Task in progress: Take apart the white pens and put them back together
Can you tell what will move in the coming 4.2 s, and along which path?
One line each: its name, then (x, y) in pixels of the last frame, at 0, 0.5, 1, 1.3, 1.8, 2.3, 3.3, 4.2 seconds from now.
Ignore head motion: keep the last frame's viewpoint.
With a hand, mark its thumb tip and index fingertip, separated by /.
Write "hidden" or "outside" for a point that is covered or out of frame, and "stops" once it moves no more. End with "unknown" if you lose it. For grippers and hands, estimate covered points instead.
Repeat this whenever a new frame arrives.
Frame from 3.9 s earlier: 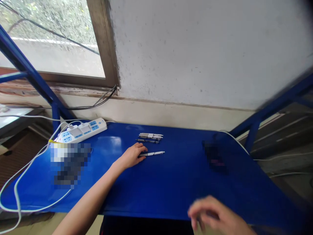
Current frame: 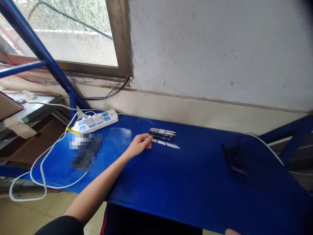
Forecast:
white pen: (164, 143) (165, 144) (164, 143) (164, 141) (163, 140) (171, 140) (178, 138) (186, 139)
white pen grip section: hidden hidden hidden hidden hidden (153, 139) (151, 134) (150, 132)
thin dark ink refill: hidden hidden hidden hidden hidden (162, 140) (168, 149) (168, 149)
left hand: (154, 137)/(152, 144) (154, 136)/(152, 144) (153, 136)/(152, 144) (153, 136)/(152, 143) (155, 138)/(155, 141) (151, 136)/(150, 138) (151, 134)/(150, 134) (152, 137)/(152, 133)

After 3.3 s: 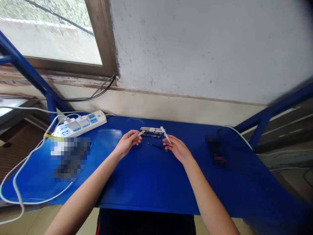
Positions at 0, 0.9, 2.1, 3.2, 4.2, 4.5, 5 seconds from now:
white pen: (166, 135) (173, 135) (171, 138) (171, 137) (171, 137) (170, 137) (172, 135)
white pen grip section: (141, 133) (140, 132) (142, 134) (143, 137) (146, 143) (143, 137) (143, 135)
thin dark ink refill: (156, 146) (156, 146) (156, 146) (156, 140) (154, 143) (153, 138) (152, 136)
left hand: (140, 133)/(140, 134) (142, 136)/(142, 132) (142, 134)/(141, 141) (145, 138)/(143, 138) (148, 141)/(145, 146) (145, 138)/(144, 137) (142, 133)/(141, 137)
right hand: (168, 138)/(166, 136) (169, 138)/(170, 136) (173, 140)/(171, 138) (162, 143)/(161, 145) (160, 142)/(157, 148) (172, 138)/(172, 138) (173, 137)/(171, 139)

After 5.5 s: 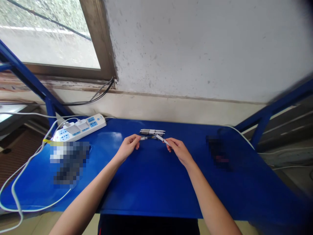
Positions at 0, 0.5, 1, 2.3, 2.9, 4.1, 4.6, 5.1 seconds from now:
white pen: (162, 139) (155, 142) (152, 141) (153, 143) (155, 141) (156, 139) (156, 140) (154, 150)
left hand: (142, 136)/(141, 142) (143, 138)/(143, 148) (146, 142)/(145, 136) (142, 136)/(145, 146) (144, 138)/(145, 149) (144, 141)/(145, 140) (145, 143)/(146, 142) (147, 149)/(148, 150)
right hand: (167, 140)/(164, 143) (169, 139)/(165, 138) (167, 140)/(164, 141) (168, 139)/(165, 138) (170, 138)/(166, 137) (174, 138)/(167, 137) (173, 138)/(168, 138) (163, 143)/(161, 145)

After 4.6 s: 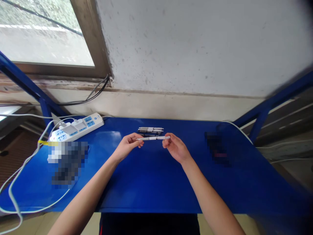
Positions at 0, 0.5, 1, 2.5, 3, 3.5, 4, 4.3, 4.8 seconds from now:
white pen: (153, 138) (152, 148) (153, 150) stops
translucent gray pen: (149, 134) (149, 134) (149, 134) (151, 138) stops
left hand: (143, 141)/(144, 140) (145, 147)/(146, 148) (146, 150)/(147, 148) (140, 138)/(143, 137) (143, 139)/(143, 140) (142, 139)/(142, 142) (144, 140)/(144, 138) (144, 140)/(144, 136) (143, 139)/(144, 140)
right hand: (171, 136)/(166, 136) (161, 140)/(159, 142) (163, 140)/(159, 142) (163, 138)/(160, 138) (165, 137)/(162, 137) (165, 138)/(161, 135) (165, 136)/(162, 137) stops

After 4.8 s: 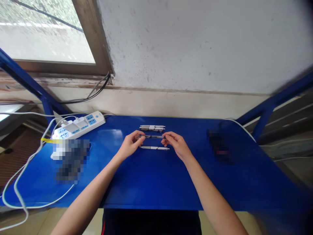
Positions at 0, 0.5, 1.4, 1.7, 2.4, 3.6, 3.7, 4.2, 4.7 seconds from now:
translucent gray pen: (153, 136) (164, 133) (166, 134) (167, 128) (168, 127) (170, 133) stops
thin dark ink refill: hidden (152, 133) (157, 139) stops
left hand: (145, 137)/(145, 138) (139, 132)/(139, 134) (139, 132)/(138, 132) (140, 134)/(137, 133) (140, 133)/(140, 129) (139, 133)/(140, 131) stops
right hand: (166, 135)/(163, 136) (173, 131)/(172, 133) (171, 133)/(169, 132) (171, 134)/(169, 130) (171, 133)/(168, 131) (173, 137)/(171, 136) (173, 137)/(172, 137) (168, 137)/(166, 136) (166, 139)/(164, 140)

